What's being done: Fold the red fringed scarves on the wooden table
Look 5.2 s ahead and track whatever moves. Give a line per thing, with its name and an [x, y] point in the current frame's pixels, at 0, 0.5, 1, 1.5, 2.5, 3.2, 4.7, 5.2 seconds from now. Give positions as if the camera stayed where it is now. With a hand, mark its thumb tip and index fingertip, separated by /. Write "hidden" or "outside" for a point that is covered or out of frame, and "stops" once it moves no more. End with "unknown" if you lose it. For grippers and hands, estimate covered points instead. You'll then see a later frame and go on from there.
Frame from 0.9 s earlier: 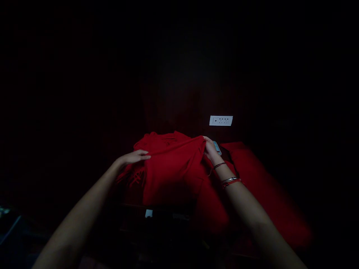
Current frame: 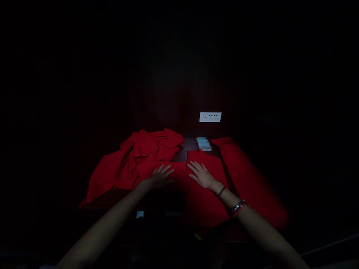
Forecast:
red fringed scarf: [181, 176] [188, 178] [181, 176] [181, 176] [173, 178] [176, 175] [177, 180] [174, 178]
left hand: [175, 182]/[175, 170] [178, 177]/[179, 168] [175, 157]/[176, 160] [170, 166]/[173, 163] [127, 179]/[139, 175] [170, 192]/[172, 190] [172, 179]/[172, 170] [162, 172]/[162, 165]
right hand: [190, 175]/[188, 165] [199, 177]/[196, 168] [190, 174]/[189, 175] [192, 173]/[188, 173] [185, 188]/[178, 182] [186, 189]/[181, 184] [183, 178]/[178, 173] [182, 180]/[181, 169]

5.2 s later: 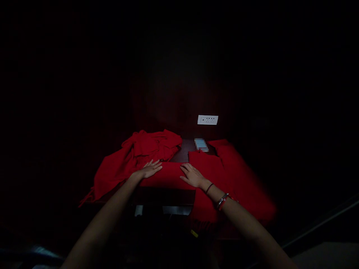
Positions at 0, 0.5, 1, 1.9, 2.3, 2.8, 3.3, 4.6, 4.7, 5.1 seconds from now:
red fringed scarf: [173, 176] [172, 176] [173, 176] [169, 176] [169, 175] [169, 170] [165, 171] stops
left hand: [162, 170]/[162, 164] [165, 163]/[165, 165] [165, 161]/[167, 159] [141, 180]/[148, 177] [139, 177]/[149, 173] [142, 175]/[149, 172] [144, 180]/[144, 177] [136, 178]/[138, 170] [132, 171]/[134, 166] [129, 162]/[129, 160]
right hand: [181, 178]/[180, 168] [181, 177]/[180, 169] [181, 178]/[179, 169] [181, 178]/[179, 169] [181, 177]/[179, 169] [166, 189]/[158, 185] [166, 185]/[166, 186] [168, 189]/[167, 190] [167, 190]/[167, 190] [167, 185]/[168, 185]

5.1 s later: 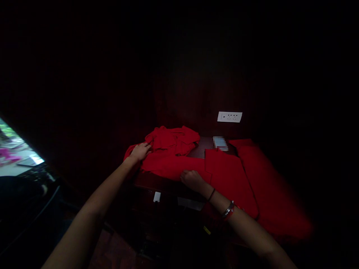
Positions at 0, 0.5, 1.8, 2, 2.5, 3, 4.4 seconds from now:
left hand: [151, 153]/[150, 151] [153, 126]/[151, 127] [166, 170]/[168, 171] [164, 173]/[169, 167] [163, 175]/[167, 165] [169, 174]/[171, 174] [177, 172]/[178, 164]
right hand: [182, 178]/[184, 178] [184, 176]/[183, 177] [188, 171]/[189, 171] [189, 168]/[189, 169] [188, 174]/[188, 172] [189, 179]/[190, 179] [187, 180]/[184, 171]

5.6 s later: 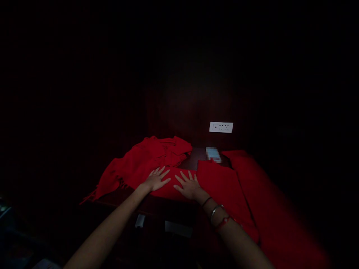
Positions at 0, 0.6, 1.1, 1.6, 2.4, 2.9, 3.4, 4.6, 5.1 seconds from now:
red fringed scarf: [173, 183] [171, 184] [165, 184] [167, 181] [169, 181] [181, 178] [214, 178] [217, 190] [209, 193]
left hand: [172, 180]/[170, 171] [161, 176]/[164, 168] [135, 151]/[136, 150] [145, 168]/[149, 151] [158, 145]/[162, 143] [157, 161]/[161, 159] [186, 170]/[186, 155] [185, 181]/[184, 173] [181, 190]/[181, 178]
right hand: [174, 186]/[177, 175] [175, 185]/[182, 174] [162, 173]/[165, 161] [160, 152]/[161, 152] [158, 156]/[157, 143] [186, 147]/[188, 142] [254, 155]/[258, 151] [242, 175]/[236, 164] [222, 180]/[221, 181]

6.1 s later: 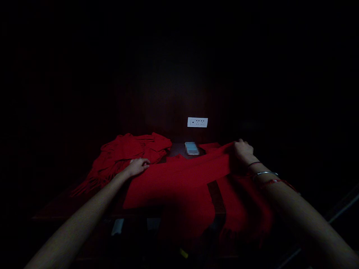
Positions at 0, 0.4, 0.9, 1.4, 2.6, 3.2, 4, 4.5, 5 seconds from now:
red fringed scarf: [188, 176] [183, 184] [188, 174] [194, 183] [186, 179] [184, 186] [186, 185] [182, 182] [181, 179]
left hand: [149, 165]/[150, 164] [160, 158]/[159, 160] [163, 158]/[164, 158] [180, 164]/[180, 164] [164, 169]/[168, 162] [173, 185]/[176, 174] [178, 180]/[179, 169] [168, 167]/[169, 162] [165, 167]/[165, 159]
right hand: [237, 148]/[235, 148] [182, 167]/[179, 157] [201, 146]/[201, 148] unknown

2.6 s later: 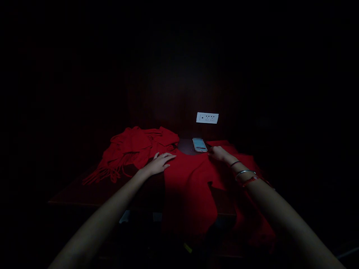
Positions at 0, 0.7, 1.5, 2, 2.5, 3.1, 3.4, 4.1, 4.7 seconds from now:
red fringed scarf: [194, 176] [192, 183] [194, 182] [189, 179] [189, 176] [191, 175] [192, 177] [191, 181] [192, 182]
left hand: [171, 164]/[176, 157] [180, 181]/[184, 170] [186, 176]/[187, 165] [176, 163]/[177, 158] [172, 162]/[173, 154] [171, 159]/[173, 154] [173, 160]/[175, 153] [180, 170]/[187, 166] [181, 174]/[187, 167]
right hand: [209, 154]/[209, 153] [203, 175]/[201, 162] [214, 172]/[211, 169] [196, 161]/[196, 156] [200, 144]/[197, 144] [203, 158]/[202, 160] [211, 161]/[209, 160] [207, 184]/[201, 175] [208, 181]/[204, 179]

